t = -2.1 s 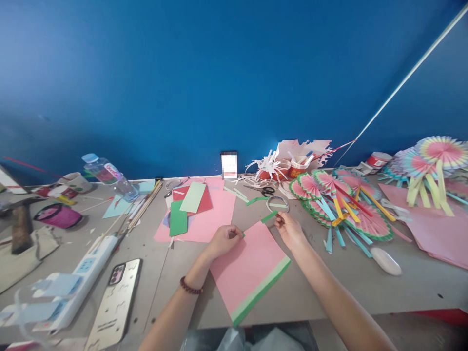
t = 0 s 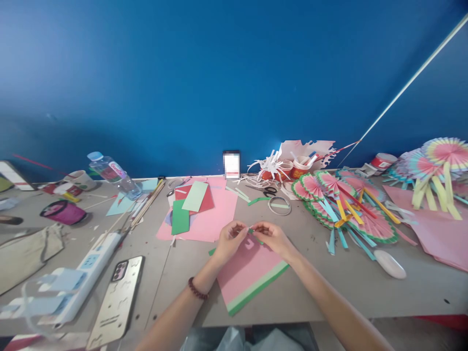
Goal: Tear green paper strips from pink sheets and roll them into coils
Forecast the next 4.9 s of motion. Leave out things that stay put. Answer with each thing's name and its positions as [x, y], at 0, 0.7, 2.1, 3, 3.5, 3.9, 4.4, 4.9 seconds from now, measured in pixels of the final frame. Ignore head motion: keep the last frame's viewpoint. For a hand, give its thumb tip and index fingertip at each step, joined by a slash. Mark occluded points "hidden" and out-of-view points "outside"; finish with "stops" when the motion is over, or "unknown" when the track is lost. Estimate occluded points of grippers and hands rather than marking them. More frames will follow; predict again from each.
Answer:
left hand: [249, 229]/[245, 231] [247, 228]/[249, 231] [250, 255]/[254, 247] [252, 252]/[253, 242] stops
right hand: [250, 234]/[251, 231] [252, 227]/[256, 230] [251, 232]/[254, 231] [252, 232]/[254, 230] [254, 233]/[254, 229] [253, 233]/[256, 227] [260, 227]/[264, 226] [263, 229]/[263, 227]

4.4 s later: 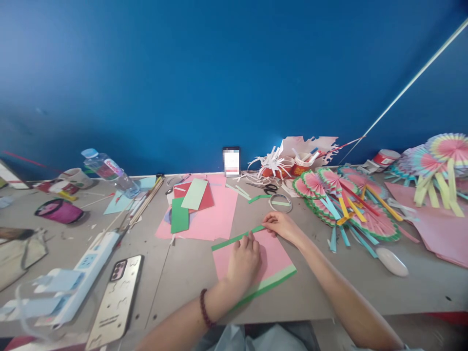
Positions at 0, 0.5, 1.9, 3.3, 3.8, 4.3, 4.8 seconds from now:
pink paper sheet with green borders: [254, 263] [254, 263] [254, 263] [276, 254] [276, 252] stops
dark green paper strip: [257, 229] [257, 229] hidden [252, 224] [253, 220] stops
left hand: [252, 250]/[255, 241] [251, 250]/[255, 239] [252, 250]/[256, 240] [254, 246]/[257, 242] [255, 244]/[258, 240] [263, 254]/[261, 237] [248, 232]/[249, 237]
right hand: [261, 225]/[264, 224] [264, 227]/[264, 225] [262, 239]/[250, 232] [257, 224]/[247, 217] [242, 194]/[241, 193] [242, 192]/[241, 194] [246, 188]/[245, 190]

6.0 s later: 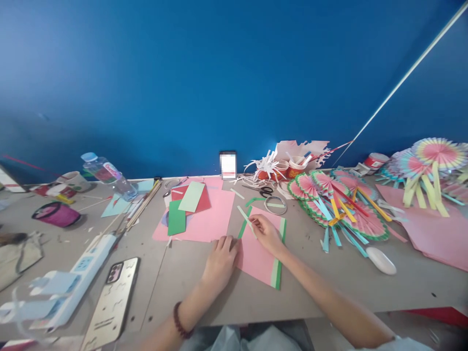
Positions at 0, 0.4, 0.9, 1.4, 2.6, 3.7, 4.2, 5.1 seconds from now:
pink paper sheet with green borders: [260, 248] [262, 248] [262, 248] [263, 249] [262, 248] [262, 248] [269, 253] [269, 254]
pale green paper strip: [244, 215] [245, 216] [245, 217] [244, 217] [244, 223] hidden [251, 218] [254, 223]
roll of white tape: [276, 205] [276, 205] [276, 205] [276, 205] [276, 205] [277, 196] [263, 205] [258, 207]
left hand: [233, 250]/[240, 241] [236, 255]/[237, 256] [229, 264]/[237, 261] [245, 269]/[243, 245] [245, 228]/[243, 240] unknown
right hand: [252, 226]/[249, 220] [252, 229]/[247, 223] [251, 229]/[247, 223] [251, 229]/[247, 223] [251, 228]/[248, 220] [277, 207]/[276, 208] [263, 216]/[264, 217] [258, 222]/[256, 220]

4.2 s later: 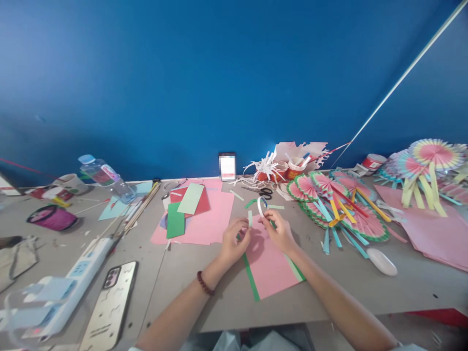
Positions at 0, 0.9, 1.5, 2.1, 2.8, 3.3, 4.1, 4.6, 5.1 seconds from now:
pale green paper strip: [250, 220] [253, 225] [241, 221] [243, 221] [232, 210] [239, 218] [240, 219] [242, 221] [245, 221]
roll of white tape: [263, 207] [257, 209] [258, 217] [262, 215] stops
left hand: [248, 229]/[250, 232] [250, 233]/[252, 235] [244, 222]/[244, 227] [241, 214]/[236, 218] [237, 213]/[231, 213] [243, 216]/[240, 223] [243, 217]/[242, 221] [248, 221]/[243, 227] [246, 219]/[244, 222]
right hand: [262, 218]/[263, 218] [257, 224]/[255, 222] [256, 224]/[255, 226] [258, 219]/[261, 221] [259, 219]/[261, 220] [254, 227]/[256, 229] stops

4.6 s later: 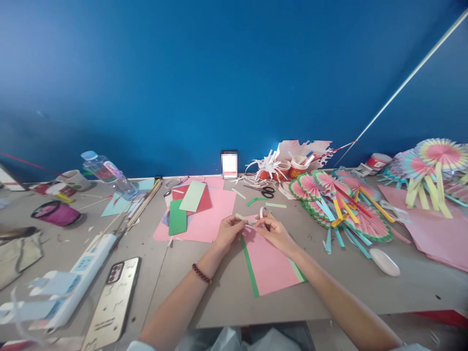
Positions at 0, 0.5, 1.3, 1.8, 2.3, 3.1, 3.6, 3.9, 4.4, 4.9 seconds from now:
pale green paper strip: [244, 219] [247, 219] [252, 224] [253, 223] [253, 224] [254, 224] [254, 225] [253, 224] [251, 222] [251, 219]
left hand: [250, 219]/[245, 225] [248, 217]/[246, 220] [255, 225]/[256, 230] [256, 224]/[256, 232] [256, 224]/[255, 234] [256, 226]/[256, 232] [258, 228]/[258, 229] [258, 226]/[258, 230] [251, 218]/[255, 227] [248, 216]/[251, 227]

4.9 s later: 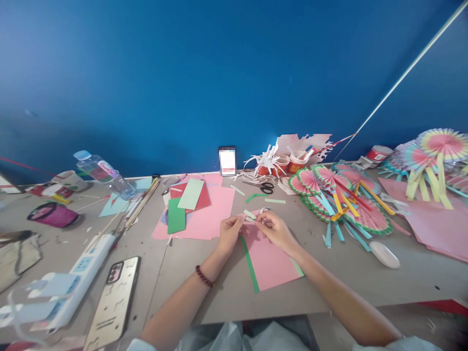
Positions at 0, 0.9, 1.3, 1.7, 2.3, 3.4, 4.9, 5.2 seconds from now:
pale green paper strip: [250, 215] [250, 217] [248, 217] [245, 217] [245, 215] [247, 219] [253, 227] [253, 227]
left hand: [247, 213]/[250, 224] [247, 213]/[249, 226] [254, 219]/[252, 230] [252, 217]/[249, 230] [251, 216]/[251, 223] [258, 224]/[256, 223] [256, 228]/[250, 228] [255, 230]/[249, 229]
right hand: [253, 222]/[260, 225] [253, 222]/[259, 225] [252, 223]/[259, 224] [253, 222]/[258, 225] [256, 221]/[258, 225] [259, 221]/[261, 227] [266, 225]/[268, 230] [266, 226]/[267, 230]

